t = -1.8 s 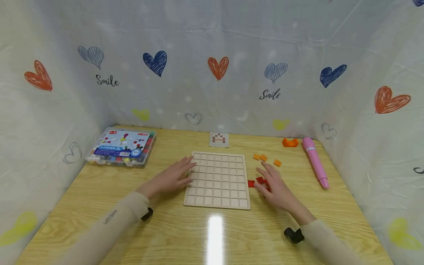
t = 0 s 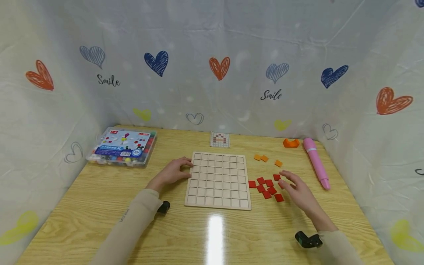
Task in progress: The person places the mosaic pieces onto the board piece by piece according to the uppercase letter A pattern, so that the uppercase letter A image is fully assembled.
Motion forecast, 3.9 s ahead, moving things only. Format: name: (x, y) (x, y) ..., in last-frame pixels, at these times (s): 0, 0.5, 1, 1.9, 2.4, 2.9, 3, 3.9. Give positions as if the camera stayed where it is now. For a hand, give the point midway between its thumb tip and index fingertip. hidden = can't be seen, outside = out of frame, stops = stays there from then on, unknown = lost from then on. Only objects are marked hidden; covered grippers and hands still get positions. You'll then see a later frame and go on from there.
red square mosaic tile: (282, 184) (282, 184) (283, 184) (285, 179) (268, 164) (232, 156) (227, 156) (219, 157)
right hand: (279, 176) (281, 181) (281, 186) (284, 180) (268, 164) (231, 157) (226, 157) (218, 157)

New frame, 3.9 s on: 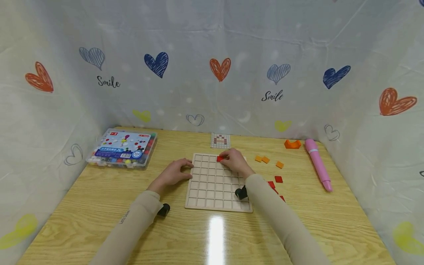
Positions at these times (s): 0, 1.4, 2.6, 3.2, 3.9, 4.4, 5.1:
red square mosaic tile: (278, 179) (278, 179) (278, 179) (278, 179) (281, 176) (266, 165) (240, 160)
right hand: (218, 159) (239, 165) (281, 177) (278, 180) (281, 177) (266, 167) (239, 161)

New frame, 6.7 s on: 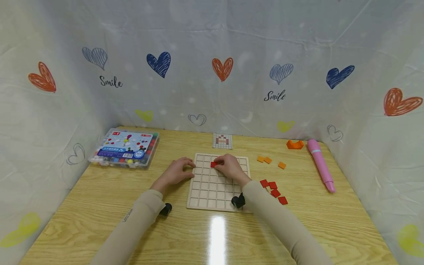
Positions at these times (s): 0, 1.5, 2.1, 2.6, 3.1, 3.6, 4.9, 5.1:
red square mosaic tile: (283, 200) (283, 200) (283, 200) (283, 200) (284, 199) (285, 199) (247, 166) (240, 165)
right hand: (212, 164) (255, 184) (286, 199) (281, 200) (282, 200) (283, 200) (246, 167) (238, 166)

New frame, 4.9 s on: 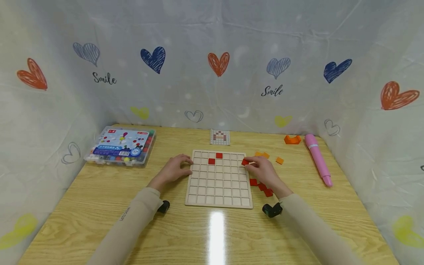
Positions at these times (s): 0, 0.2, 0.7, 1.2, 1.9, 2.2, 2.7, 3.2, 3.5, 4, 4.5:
red square mosaic tile: (245, 162) (237, 161) (229, 161) stops
right hand: (244, 163) (236, 162) (227, 161) (225, 162) (230, 160) (251, 168) (282, 190) (274, 187) (273, 187) (279, 190) (279, 191)

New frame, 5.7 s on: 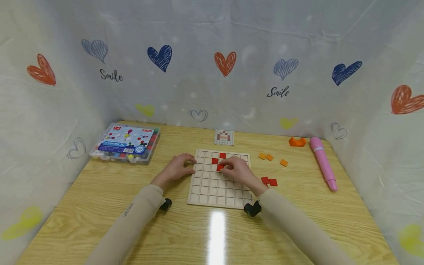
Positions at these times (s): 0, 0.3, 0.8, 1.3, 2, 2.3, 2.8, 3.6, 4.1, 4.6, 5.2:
red square mosaic tile: (220, 168) (210, 167) stops
right hand: (218, 168) (208, 166) (206, 167) (205, 167) (207, 168) (220, 176) (255, 186) (275, 186) (272, 196) stops

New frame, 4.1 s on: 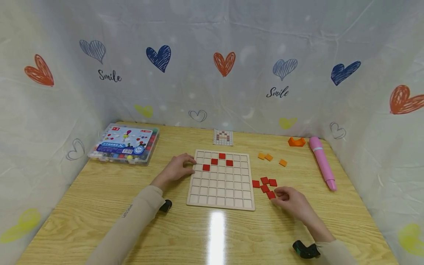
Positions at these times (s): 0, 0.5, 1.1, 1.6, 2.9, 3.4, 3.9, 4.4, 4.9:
red square mosaic tile: (271, 195) (270, 194) (272, 194) (270, 187) (208, 174) stops
right hand: (272, 197) (270, 196) (270, 195) (269, 188) (207, 174) (205, 174) (204, 174) (209, 177) (240, 187)

